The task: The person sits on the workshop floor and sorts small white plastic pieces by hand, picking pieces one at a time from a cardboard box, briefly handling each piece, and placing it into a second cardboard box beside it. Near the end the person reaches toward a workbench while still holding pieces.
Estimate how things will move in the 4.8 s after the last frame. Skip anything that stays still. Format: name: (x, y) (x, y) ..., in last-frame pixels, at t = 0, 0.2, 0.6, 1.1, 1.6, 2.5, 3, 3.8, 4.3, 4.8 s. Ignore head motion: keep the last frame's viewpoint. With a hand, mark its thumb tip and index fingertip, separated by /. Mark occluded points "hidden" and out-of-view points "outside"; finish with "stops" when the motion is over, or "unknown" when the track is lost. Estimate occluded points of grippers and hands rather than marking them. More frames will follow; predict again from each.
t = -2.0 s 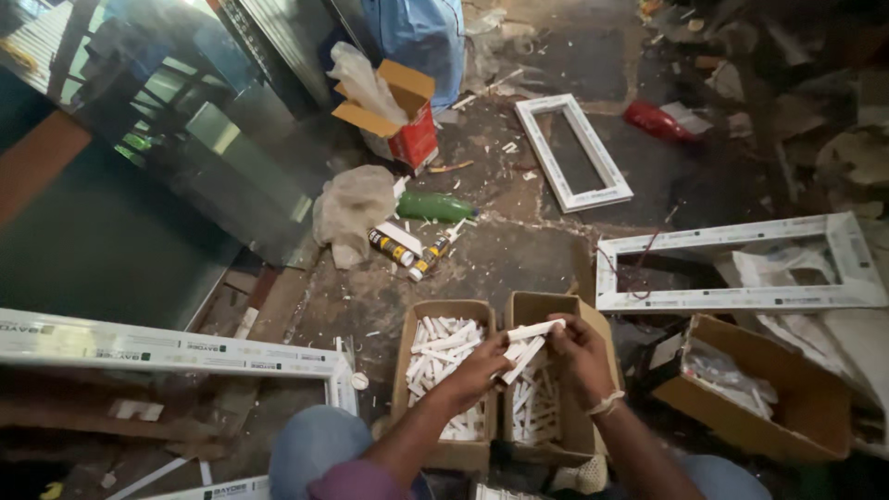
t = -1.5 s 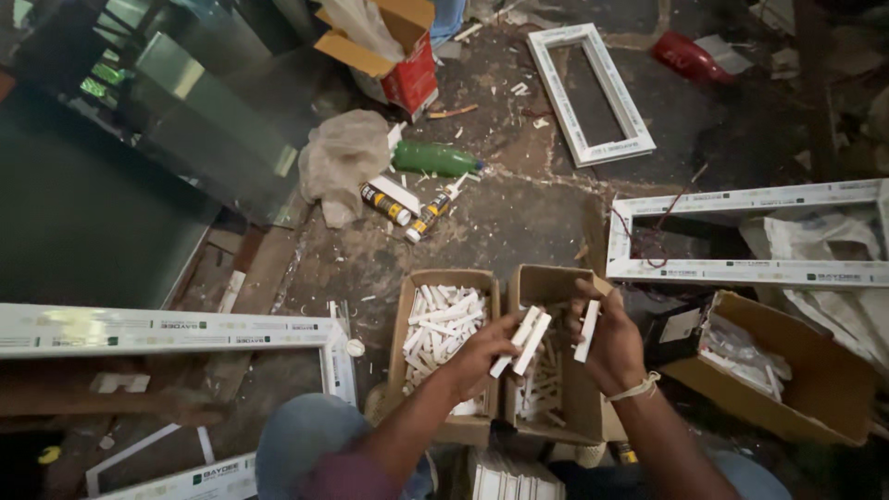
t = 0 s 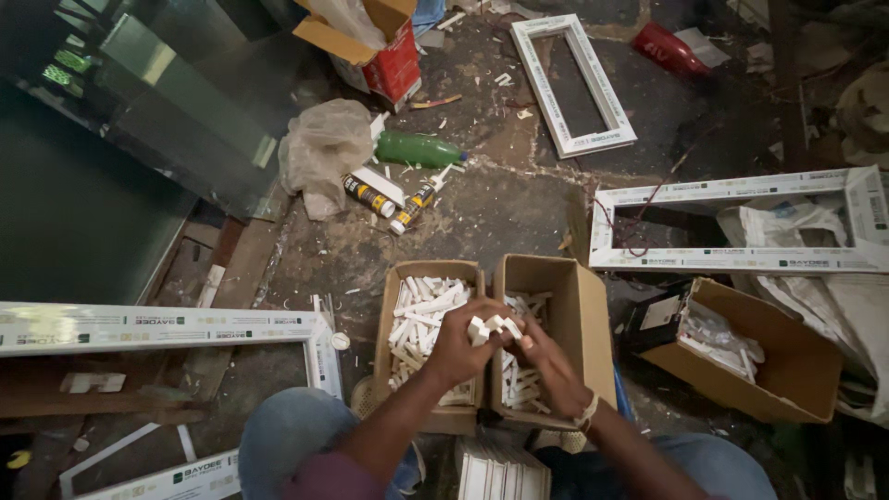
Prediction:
bunch of white plastic pieces: (483, 329) (484, 331) (478, 327) (464, 310) (458, 302) (494, 332) (495, 341) (458, 302) (478, 327) (504, 333)
small white plastic piece: (510, 328) (507, 327) (495, 325) (519, 316) (546, 305) hidden hidden hidden hidden hidden
left hand: (509, 334)/(512, 319) (506, 334)/(510, 319) (507, 341)/(507, 330) (496, 312)/(499, 317) (483, 305)/(475, 305) (517, 337)/(525, 340) (514, 331)/(521, 344) (472, 303)/(475, 304) (487, 303)/(508, 301) (520, 336)/(520, 292)
right hand: (526, 340)/(512, 312) (521, 340)/(519, 311) (512, 348)/(502, 323) (525, 330)/(529, 325) (562, 314)/(563, 302) (527, 340)/(527, 327) (530, 344)/(527, 320) (530, 338)/(535, 319) (536, 326)/(548, 318) (525, 342)/(519, 318)

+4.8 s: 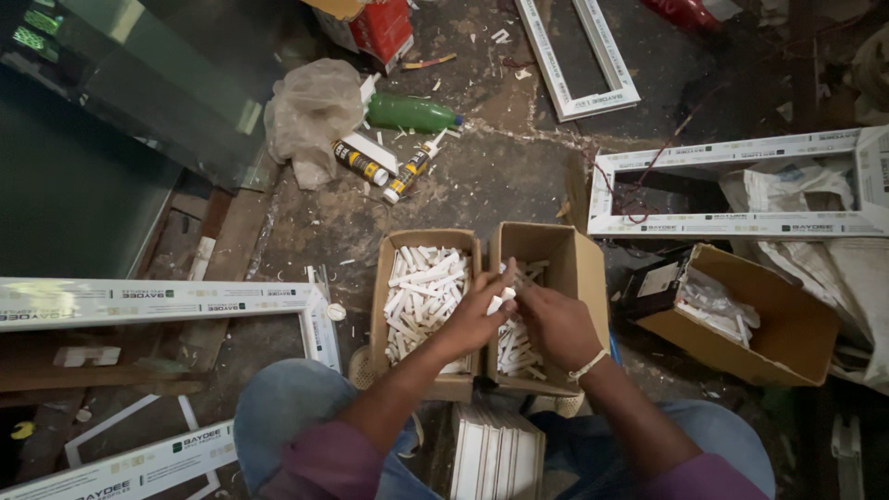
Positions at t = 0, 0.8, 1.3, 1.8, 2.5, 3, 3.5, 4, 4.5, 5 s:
bunch of white plastic pieces: (499, 300) (481, 305) (482, 307) (513, 286) (508, 299) (499, 306) (501, 317) (497, 283) (474, 259) hidden
left hand: (515, 303)/(515, 259) (502, 287)/(513, 284) (498, 278)/(523, 270) (512, 306)/(509, 276) (501, 320)/(512, 267) (496, 340)/(506, 270) (502, 353)/(520, 287) (505, 283)/(510, 236) (496, 275)/(490, 222) (495, 315)/(492, 250)
right hand: (519, 309)/(513, 285) (509, 321)/(522, 316) (513, 332)/(514, 300) (514, 317)/(520, 312) (516, 305)/(515, 317) (507, 313)/(493, 313) (506, 325)/(487, 313) (493, 290)/(492, 291) (521, 303)/(533, 293) (520, 317)/(528, 286)

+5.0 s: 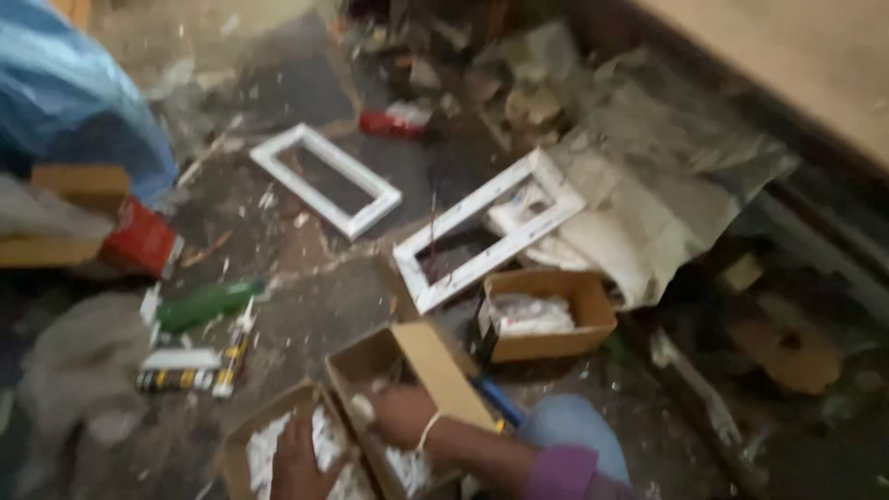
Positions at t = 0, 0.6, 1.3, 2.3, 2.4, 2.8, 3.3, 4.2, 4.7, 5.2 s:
left hand: (354, 449)/(316, 393) outside/(286, 484) (295, 479)/(288, 450) (337, 433)/(313, 407) (341, 431)/(329, 411) (345, 412)/(339, 401) (340, 415)/(320, 394) (341, 415)/(319, 388) (338, 415)/(325, 388) (324, 407)/(317, 407)
right hand: (378, 434)/(370, 401) (370, 426)/(374, 367) (362, 439)/(363, 378) (362, 417)/(353, 400) (368, 399)/(356, 394) (380, 401)/(360, 390) (357, 409)/(344, 403) (361, 417)/(352, 409) (364, 423)/(355, 419) (357, 413)/(353, 392)

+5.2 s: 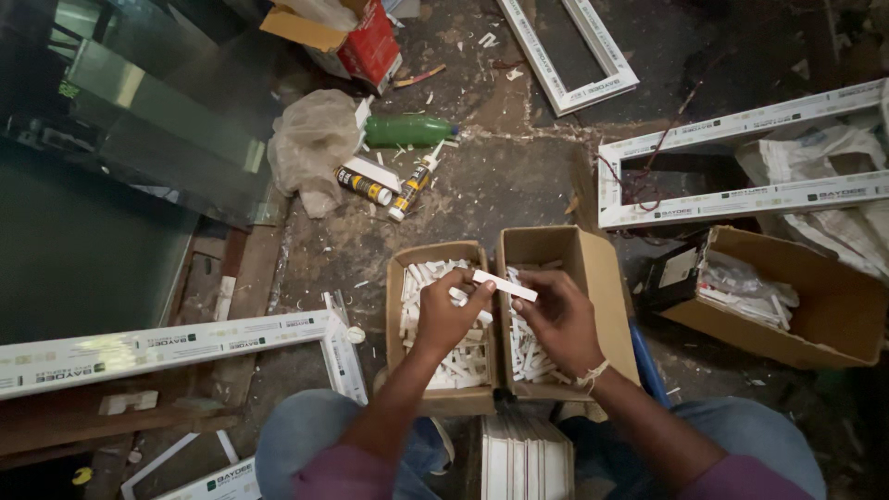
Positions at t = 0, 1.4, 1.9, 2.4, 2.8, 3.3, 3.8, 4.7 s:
bunch of white plastic pieces: (467, 303) (496, 341) (499, 354) (492, 328) (484, 319) (485, 323) (483, 322) (471, 293)
small white plastic piece: (504, 286) (515, 314) (516, 320) (511, 299) (511, 302) (512, 311) (509, 310) hidden
left hand: (491, 284)/(483, 280) (507, 320)/(513, 328) (507, 324)/(517, 336) (508, 307)/(508, 311) (512, 310)/(505, 299) (516, 317)/(513, 308) (512, 315)/(508, 305) (473, 273)/(475, 278)
right hand: (519, 305)/(523, 284) (523, 322)/(522, 303) (522, 328)/(524, 306) (518, 308)/(523, 292) (517, 312)/(524, 313) (516, 326)/(519, 315) (515, 329)/(514, 312) (548, 293)/(574, 305)

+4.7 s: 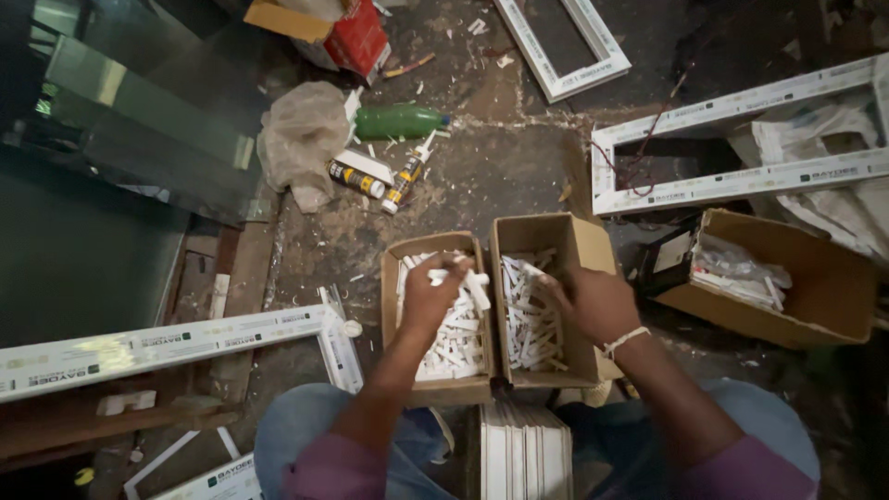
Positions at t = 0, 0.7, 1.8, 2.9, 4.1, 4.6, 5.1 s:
bunch of white plastic pieces: (465, 282) (486, 293) hidden (493, 306) (502, 299) (506, 293) (491, 290)
left hand: (466, 263)/(469, 267) (487, 276)/(499, 276) (474, 255)/(470, 243) (495, 318)/(495, 267) (490, 297)/(504, 278) (501, 301)/(503, 283) (492, 303)/(491, 267)
right hand: (541, 280)/(568, 291) (527, 317)/(528, 277) outside (514, 307)/(520, 292) (512, 308)/(507, 312) (508, 308)/(512, 303) (499, 304)/(487, 303)

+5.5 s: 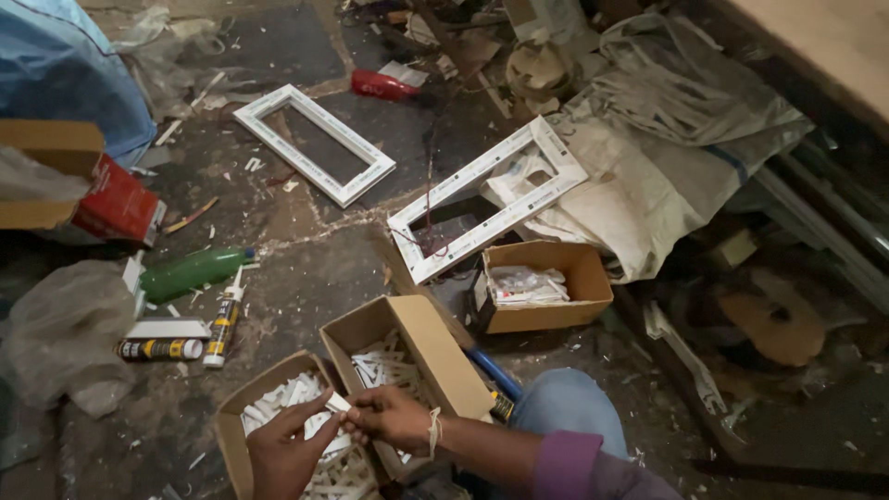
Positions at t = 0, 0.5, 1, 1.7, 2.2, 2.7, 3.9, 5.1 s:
bunch of white plastic pieces: (338, 404) (348, 406) (314, 395) (332, 439) (339, 398) (345, 405) (382, 350) (379, 351)
left hand: (337, 419)/(323, 388) (348, 412)/(337, 388) (293, 399)/(282, 389) (314, 401)/(322, 376) (339, 400)/(327, 376) (338, 410)/(338, 392) (309, 463)/(311, 460) (353, 498)/(346, 480)
right hand: (348, 413)/(342, 420) (354, 405)/(357, 408) (379, 347)/(390, 333) (346, 411)/(353, 395) (348, 419)/(350, 402) (347, 420)/(346, 401) (379, 355)/(381, 350) (376, 354)/(379, 350)

